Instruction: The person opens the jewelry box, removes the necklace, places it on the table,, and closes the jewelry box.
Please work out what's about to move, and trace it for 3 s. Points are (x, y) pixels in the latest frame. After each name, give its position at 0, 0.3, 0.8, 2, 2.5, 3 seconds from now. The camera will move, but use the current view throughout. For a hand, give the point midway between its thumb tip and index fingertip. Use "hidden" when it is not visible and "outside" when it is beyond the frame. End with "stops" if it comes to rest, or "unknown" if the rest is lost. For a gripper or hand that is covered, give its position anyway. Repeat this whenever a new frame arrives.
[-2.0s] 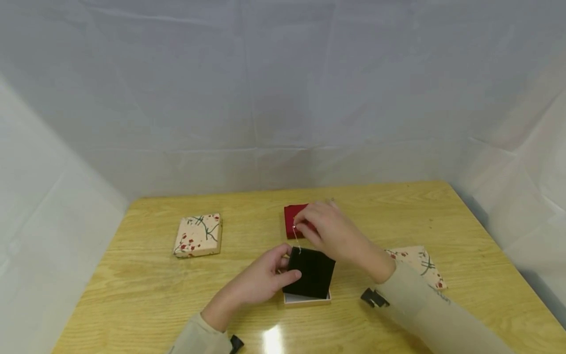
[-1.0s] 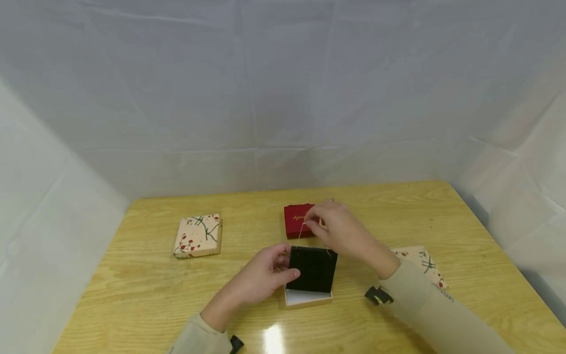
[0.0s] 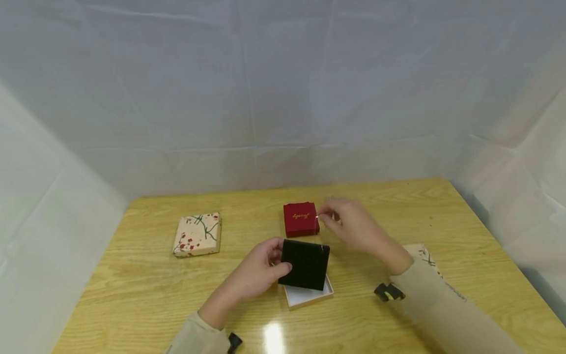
thin silver necklace: (319, 231) (323, 230) (325, 228) (325, 223) (337, 216) (356, 208)
black square foam insert: (304, 265) (302, 264) (302, 264) (295, 256) stops
left hand: (285, 256) (284, 254) (284, 255) (276, 247) stops
right hand: (310, 216) (314, 216) (316, 215) (321, 210) (330, 201) (349, 189)

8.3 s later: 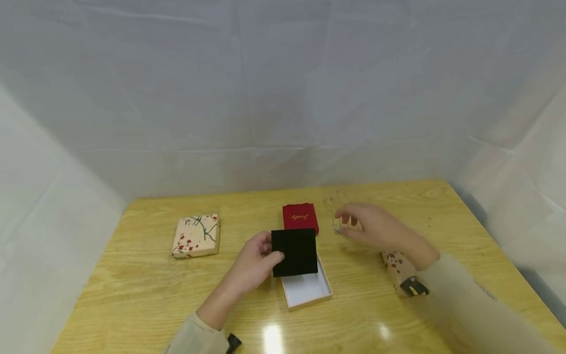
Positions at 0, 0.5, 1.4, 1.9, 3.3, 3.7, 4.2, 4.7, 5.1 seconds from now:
black square foam insert: (294, 253) (296, 252) (305, 255) (316, 255) (327, 270) (326, 272) (323, 274) (317, 276) (312, 278)
left hand: (276, 246) (278, 248) (278, 247) (278, 254) (282, 276) stops
right hand: (328, 224) (309, 241) (305, 254) (316, 254) (327, 271) (324, 272) (321, 273) (313, 276) (312, 281)

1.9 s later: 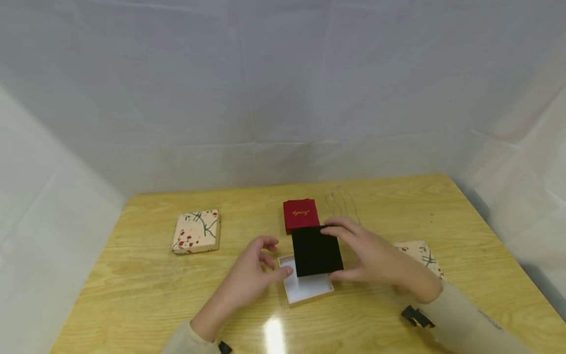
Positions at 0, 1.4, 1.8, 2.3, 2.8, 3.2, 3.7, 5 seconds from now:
black square foam insert: (317, 252) (328, 267) (326, 269) (324, 271) (317, 273) (312, 275) (307, 275) (307, 276)
left hand: (278, 251) (283, 273) stops
right hand: (316, 251) (327, 268) (325, 269) (322, 270) (314, 272) (313, 278) (313, 283) (308, 278)

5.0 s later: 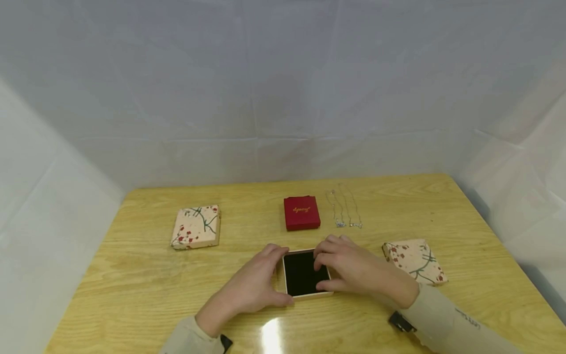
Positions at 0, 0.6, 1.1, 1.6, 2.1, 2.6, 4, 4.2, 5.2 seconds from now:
cream floral box lid: (415, 263) (415, 263) (415, 263) (415, 263) (415, 263) (415, 263) (412, 261) (407, 259) (367, 248)
right hand: (309, 276) (308, 275) (316, 268) (344, 260) (369, 258) (387, 258) (393, 259) (389, 257) (352, 248)

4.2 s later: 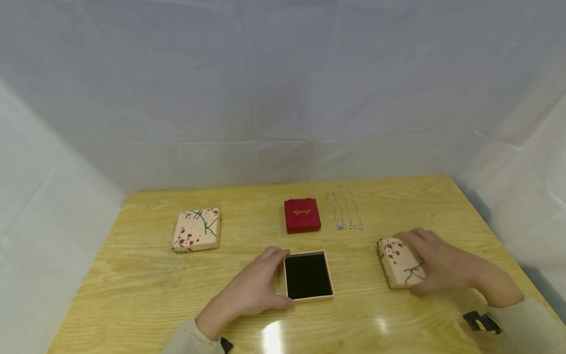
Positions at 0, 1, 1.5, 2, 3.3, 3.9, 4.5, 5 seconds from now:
cream floral box lid: (407, 263) (366, 252) (348, 256) (332, 260) (309, 273) stops
right hand: (389, 259) (353, 250) (335, 252) (319, 256) (299, 267) (298, 270) (300, 270) (310, 271)

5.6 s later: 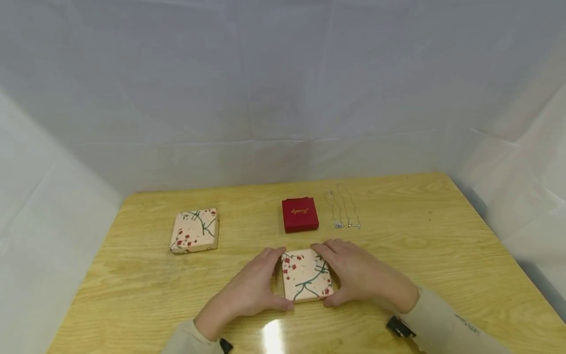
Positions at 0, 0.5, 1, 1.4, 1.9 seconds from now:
cream floral box lid: (307, 274) (307, 275) (304, 277) (304, 274) (296, 266)
left hand: (283, 272) (282, 273) (282, 276) (281, 272) (273, 265)

